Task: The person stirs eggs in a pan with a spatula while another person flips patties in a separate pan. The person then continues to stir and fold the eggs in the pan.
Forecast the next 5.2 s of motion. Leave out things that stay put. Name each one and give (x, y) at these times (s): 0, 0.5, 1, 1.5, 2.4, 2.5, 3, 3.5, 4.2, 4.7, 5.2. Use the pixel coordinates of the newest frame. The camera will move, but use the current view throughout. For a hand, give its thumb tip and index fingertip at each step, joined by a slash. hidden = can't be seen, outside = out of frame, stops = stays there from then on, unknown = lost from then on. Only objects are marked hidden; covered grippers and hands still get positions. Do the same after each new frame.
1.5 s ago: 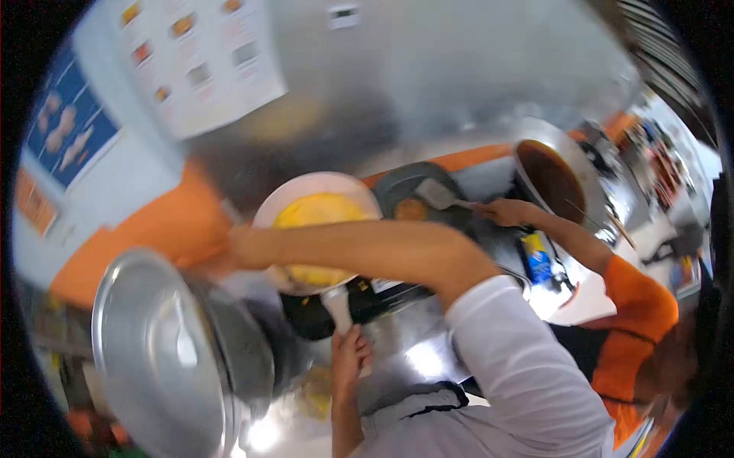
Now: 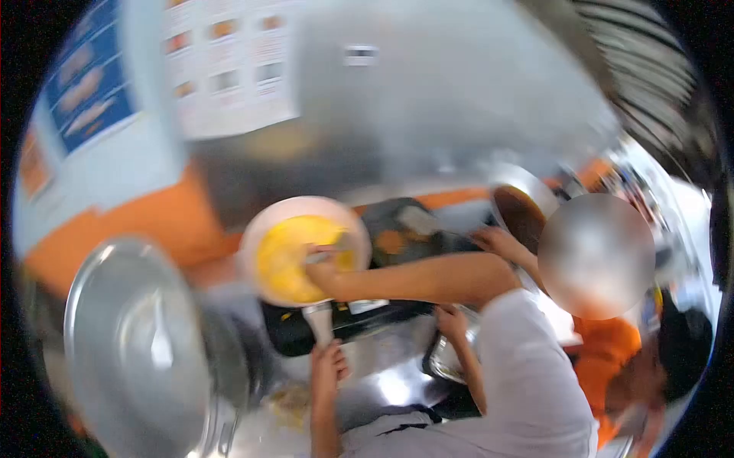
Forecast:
gray slotted spatula: (327, 251) (329, 238) (349, 270) (351, 285) (356, 273) (356, 273) (347, 250) (357, 282) (338, 309) (319, 282) (302, 250)
pink frying pan with eggs: (304, 252) (319, 251) (320, 252) (297, 255) (303, 254) (303, 255) (303, 253) (301, 258) stops
right hand: (335, 263)/(324, 254) (349, 254)/(346, 247) (370, 300)/(363, 274) (369, 307)/(362, 289) (347, 280)/(359, 268) (345, 277)/(357, 267) (345, 264)/(353, 248) (383, 297)/(368, 281) (357, 328)/(356, 325) (331, 302)/(332, 300) (313, 266)/(313, 262)

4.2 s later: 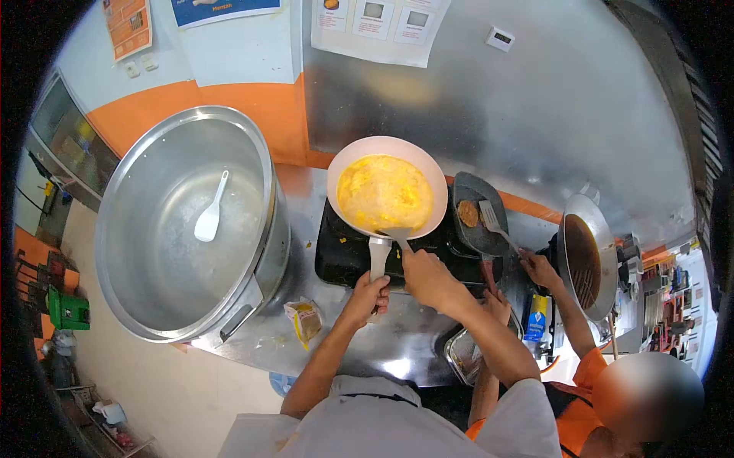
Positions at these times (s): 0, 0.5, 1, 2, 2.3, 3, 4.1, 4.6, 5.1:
gray slotted spatula: (406, 247) (397, 218) (391, 185) (422, 240) (407, 225) (425, 186) (384, 227) (367, 189) (388, 178)
right hand: (414, 272)/(414, 269) (400, 239)/(402, 238) (395, 203)/(396, 199) (434, 259)/(428, 245) (419, 243)/(408, 222) (439, 196)/(428, 180) (390, 239)/(390, 232) (362, 212)/(366, 207) (382, 189)/(386, 189)

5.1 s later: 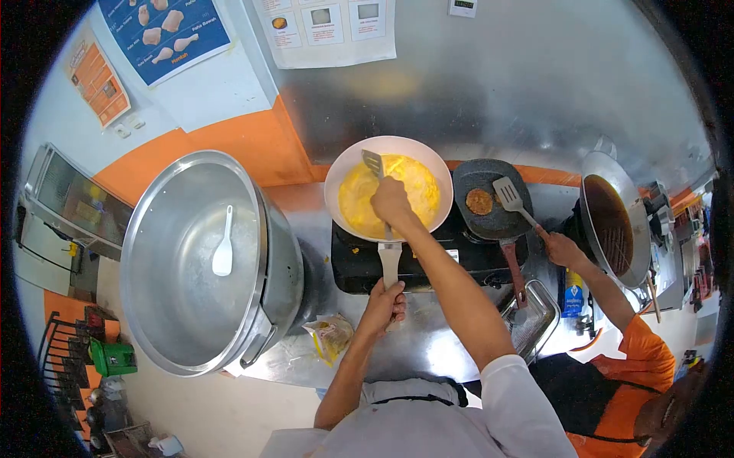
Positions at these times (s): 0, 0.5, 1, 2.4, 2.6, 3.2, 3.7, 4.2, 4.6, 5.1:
gray slotted spatula: (382, 181) (431, 187) (438, 195) (443, 178) (442, 179) (429, 167) (400, 156) (369, 155) (350, 164) (347, 190)
pink frying pan with eggs: (388, 189) (384, 190) (380, 191) (375, 195) (373, 195) (372, 192) (375, 189) stops
right hand: (378, 194)/(383, 193) (433, 199)/(439, 198) (448, 212)/(449, 208) (452, 194)/(454, 189) (439, 193)/(440, 182) (436, 170)/(439, 170) (414, 156)/(417, 156) (384, 149)/(377, 148) (360, 158)/(354, 157) (350, 186)/(345, 181)

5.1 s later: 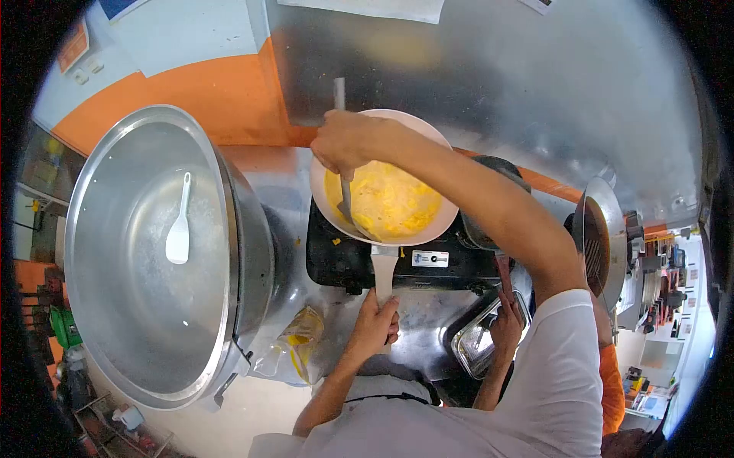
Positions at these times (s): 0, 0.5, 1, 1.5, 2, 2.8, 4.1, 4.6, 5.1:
gray slotted spatula: (345, 177) (341, 177) (420, 209) (456, 181) (471, 233) (461, 277) (456, 277) (455, 271) (444, 267)
pink frying pan with eggs: (385, 179) (387, 180) (393, 184) (393, 187) (406, 194) (439, 218) (406, 205) (403, 203) (389, 196)
left hand: (399, 301)/(395, 294) (398, 301)/(393, 301) (399, 303)/(393, 304) (401, 304)/(394, 307) (403, 307)/(396, 309) (402, 303)/(391, 315) (407, 310)/(401, 310) (406, 311)/(400, 309) (396, 305)/(388, 308)
right hand: (350, 173)/(345, 165) (360, 223)/(364, 222) (419, 236)/(420, 230) (455, 194)/(455, 188) (493, 250)/(487, 230) (457, 307)/(468, 283) (467, 301)/(470, 282) (465, 297)/(469, 278) (455, 292)/(458, 274)

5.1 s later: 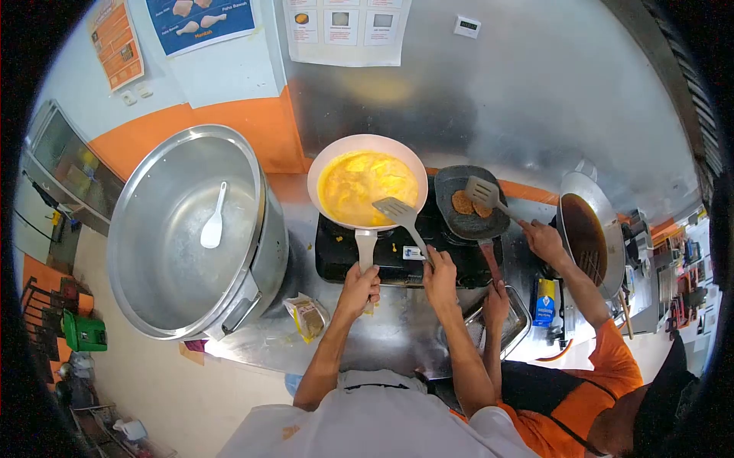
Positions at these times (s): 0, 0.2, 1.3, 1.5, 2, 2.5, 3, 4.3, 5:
gray slotted spatula: (419, 240) (422, 230) (391, 226) (383, 214) (373, 172) (410, 196) (364, 213) (366, 165) (406, 187)
right hand: (430, 262)/(431, 246) (437, 249)/(435, 233) (405, 236)/(407, 236) (394, 230)/(395, 229) (384, 178)/(386, 180) (427, 203)/(423, 195) (384, 227)/(379, 223) (362, 177)/(366, 175) (427, 209)/(420, 196)

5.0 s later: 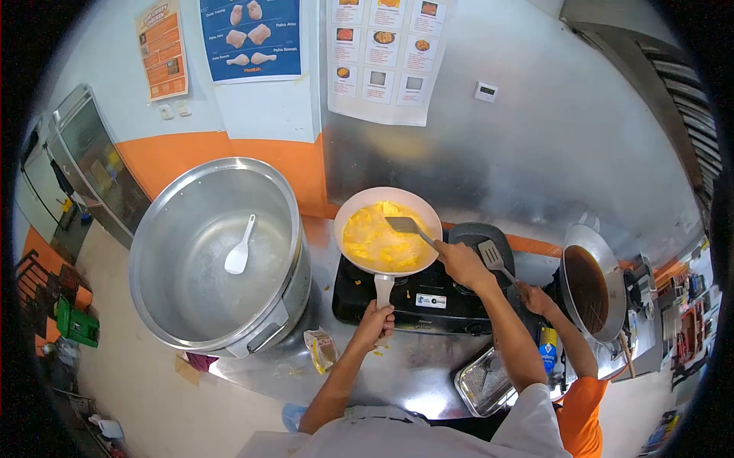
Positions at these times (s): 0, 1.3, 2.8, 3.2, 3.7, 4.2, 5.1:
gray slotted spatula: (427, 238) (408, 207) (352, 221) (369, 232) (418, 238) (434, 255) (442, 253)
right hand: (443, 258)/(438, 247) (420, 209)/(422, 210) (346, 228)/(347, 227) (375, 258)/(379, 256) (418, 253)/(421, 249) (453, 266)/(449, 256) (455, 253)/(452, 250)

